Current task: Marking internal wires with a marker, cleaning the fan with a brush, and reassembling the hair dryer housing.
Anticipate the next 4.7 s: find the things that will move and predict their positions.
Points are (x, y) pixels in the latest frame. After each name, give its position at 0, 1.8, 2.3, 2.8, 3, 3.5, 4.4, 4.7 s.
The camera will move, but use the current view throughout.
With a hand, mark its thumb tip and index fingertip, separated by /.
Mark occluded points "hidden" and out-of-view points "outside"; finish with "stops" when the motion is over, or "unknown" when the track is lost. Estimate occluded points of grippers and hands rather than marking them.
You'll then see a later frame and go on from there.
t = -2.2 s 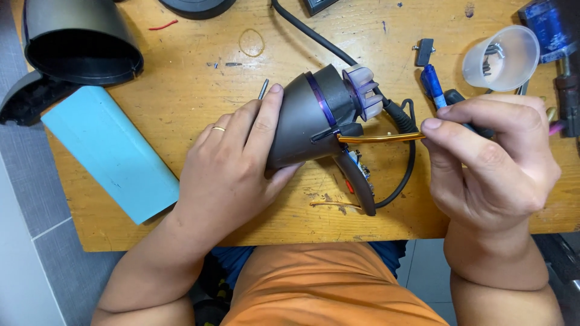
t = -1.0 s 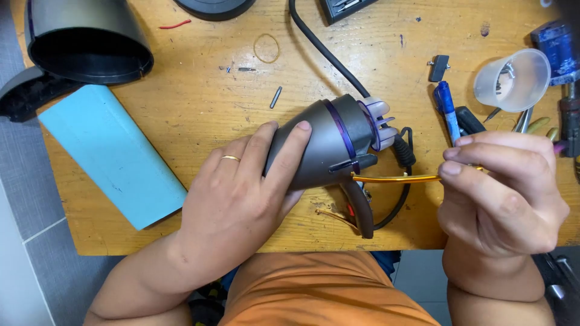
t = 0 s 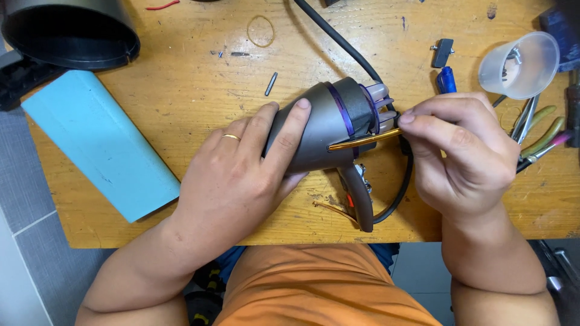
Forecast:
gray hair dryer body with purple fan: (315, 129) (331, 129) (324, 125) (318, 127) (324, 133) (311, 124) (302, 139) (302, 139)
gold trim strip: (367, 139) (385, 127) (387, 108) (387, 111) (416, 119) (450, 149) (402, 96) (402, 96)
left hand: (301, 167)/(302, 106) (360, 179)/(367, 133) (386, 146)/(382, 111) (392, 135)/(383, 122) (409, 147)/(399, 139) (446, 159)/(444, 143) unknown

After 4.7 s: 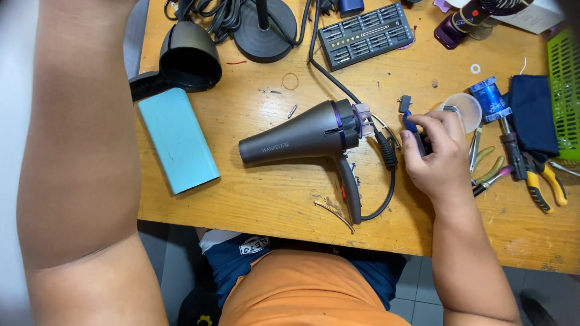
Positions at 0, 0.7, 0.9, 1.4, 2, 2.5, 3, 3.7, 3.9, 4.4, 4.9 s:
gray hair dryer body with purple fan: (314, 132) (314, 132) (314, 132) (315, 131) (315, 129) (313, 131) (313, 123) (322, 127) (321, 126) (323, 128) (329, 130)
pink-bristled brush with black handle: (485, 185) (485, 185) (485, 185) (485, 185) (503, 184) (496, 199) (446, 122) (387, 132) (406, 125) (391, 137) (413, 153)
right hand: (407, 131)/(411, 120) (461, 112)/(462, 96) (440, 118)/(439, 105) (564, 123)/(575, 105) (505, 171)/(519, 176) (507, 185)/(502, 177) (416, 120)/(405, 113) (367, 130)/(372, 126) (386, 126)/(391, 120) (373, 130)/(374, 126) (384, 146)/(381, 140)

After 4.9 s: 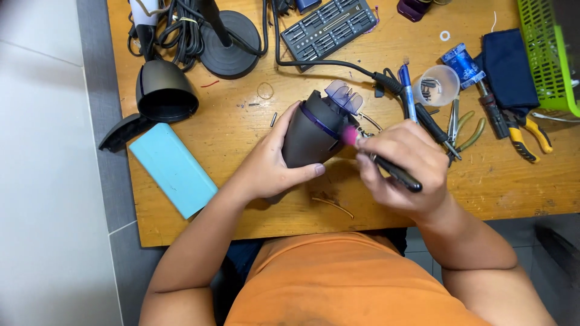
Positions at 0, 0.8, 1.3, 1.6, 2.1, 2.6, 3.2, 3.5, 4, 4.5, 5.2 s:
gray hair dryer body with purple fan: (309, 139) (301, 151) (301, 153) (301, 158) (293, 157) (288, 152) (302, 161) (317, 176) (328, 187) (320, 194) (304, 182)
pink-bristled brush with black handle: (381, 160) (400, 165) (375, 174) (372, 187) (394, 176) (355, 189) (425, 190) (483, 234) (409, 185) (389, 185) (423, 172)
left hand: (322, 170)/(302, 101) (322, 176)/(286, 108) (323, 174)/(279, 115) (325, 176)/(279, 118) (317, 179)/(283, 125) (317, 174)/(282, 127) (322, 181)/(274, 123) (316, 188)/(304, 149) (304, 176)/(321, 171) (300, 185)/(313, 174) (311, 207)/(269, 145)
right hand: (356, 155)/(352, 149) (377, 169)/(372, 152) (358, 177)/(356, 163) (356, 183)/(355, 170) (374, 179)/(371, 168) (338, 195)/(338, 191) (401, 185)/(407, 173) (451, 237)/(454, 209) (385, 185)/(383, 180) (379, 190)/(370, 179) (399, 183)/(395, 163)

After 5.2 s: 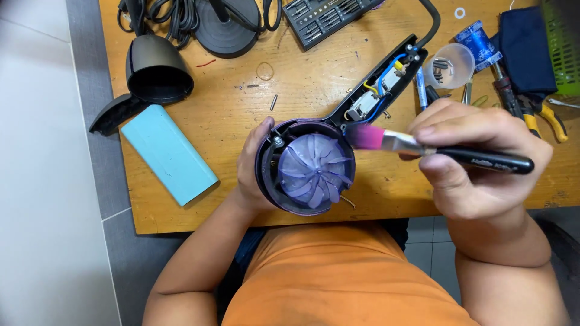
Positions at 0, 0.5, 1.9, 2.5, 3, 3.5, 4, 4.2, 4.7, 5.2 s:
gray hair dryer body with purple fan: (304, 168) (301, 180) (289, 178) (312, 185) (319, 177) (311, 169) (307, 183) (308, 184) (289, 198) (247, 149)
pink-bristled brush with black handle: (439, 151) (418, 179) (420, 166) (407, 202) (464, 202) (467, 191) (452, 163) (453, 163) (516, 81) (367, 123)
left hand: (310, 194)/(266, 127) (302, 200)/(271, 142) (264, 149)/(309, 149) (289, 170)/(305, 155) (303, 166)/(318, 144) (309, 172)/(300, 129) (294, 178)/(285, 141) (296, 185)/(284, 145) (276, 191)/(265, 153) (273, 176)/(255, 138)
right hand: (407, 167)/(404, 145) (393, 185)/(393, 167) (410, 179)/(390, 152) (400, 223)/(393, 194) (426, 221)/(423, 199) (437, 207)/(440, 187) (426, 169)/(433, 158) (433, 159)/(439, 142) (475, 82)/(481, 75) (378, 162)/(361, 154)

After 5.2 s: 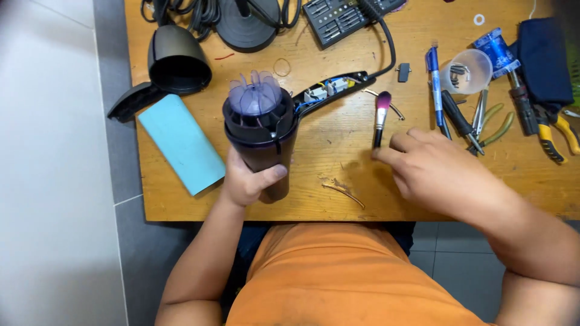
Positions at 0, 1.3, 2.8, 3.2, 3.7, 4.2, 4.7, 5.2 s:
gray hair dryer body with purple fan: (263, 140) (252, 111) (249, 126) stops
gray hair dryer rear housing: (178, 60) (307, 117) (372, 135) (370, 149) (373, 125) (384, 122) (378, 121) (364, 130)
navy blue cloth: (545, 62) (545, 62) (414, 126) (400, 131) (411, 118) (423, 124) (425, 123) (359, 197)
left hand: (286, 169)/(270, 131) (251, 137)/(249, 134) (355, 198)/(359, 185) (342, 217)/(340, 205) (357, 201)/(358, 176) (344, 190)/(351, 166) (335, 188)/(340, 165) (321, 167)/(325, 159)
right hand: (392, 160)/(374, 151) (338, 110)/(314, 69) (369, 207)/(386, 175) (396, 166)/(374, 155) (374, 169)/(359, 158) (383, 186)/(373, 169) (377, 187)/(372, 172) (387, 235)/(352, 163)

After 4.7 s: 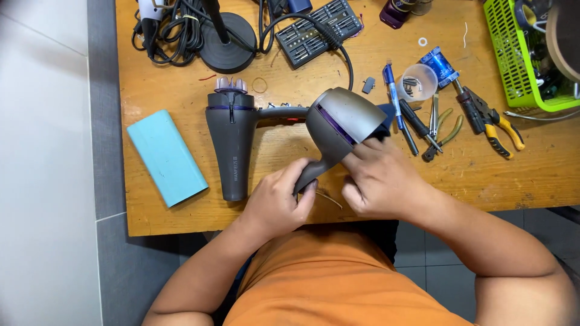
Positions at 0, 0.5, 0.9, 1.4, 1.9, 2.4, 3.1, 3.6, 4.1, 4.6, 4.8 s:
gray hair dryer rear housing: (344, 122) (335, 133) (333, 147) (340, 125) (339, 133) (345, 137) (359, 169) (346, 156) (362, 163) (367, 133) (371, 135)
navy blue cloth: (383, 122) (331, 178) (339, 188) (443, 95) (375, 118) (379, 129) (385, 147) (364, 150) (410, 171) (412, 119) (417, 104)
left hand: (313, 186)/(316, 164) (300, 169)/(302, 161) (291, 174)/(292, 169) (323, 186)/(318, 176) (318, 185)/(314, 167) (325, 183)/(310, 165) (311, 190)/(303, 162) (309, 183)/(296, 154) (315, 193)/(307, 160) (341, 193)/(350, 180) (343, 191)/(351, 184)
right hand: (350, 182)/(345, 169) (357, 214)/(321, 150) (363, 208)/(336, 174) (488, 136)/(464, 101) (379, 168)/(360, 121) (371, 157)/(383, 101) (379, 164)/(357, 126) (344, 186)/(345, 155) (386, 212)/(409, 173) (381, 131)/(392, 95) (379, 129)/(374, 113)

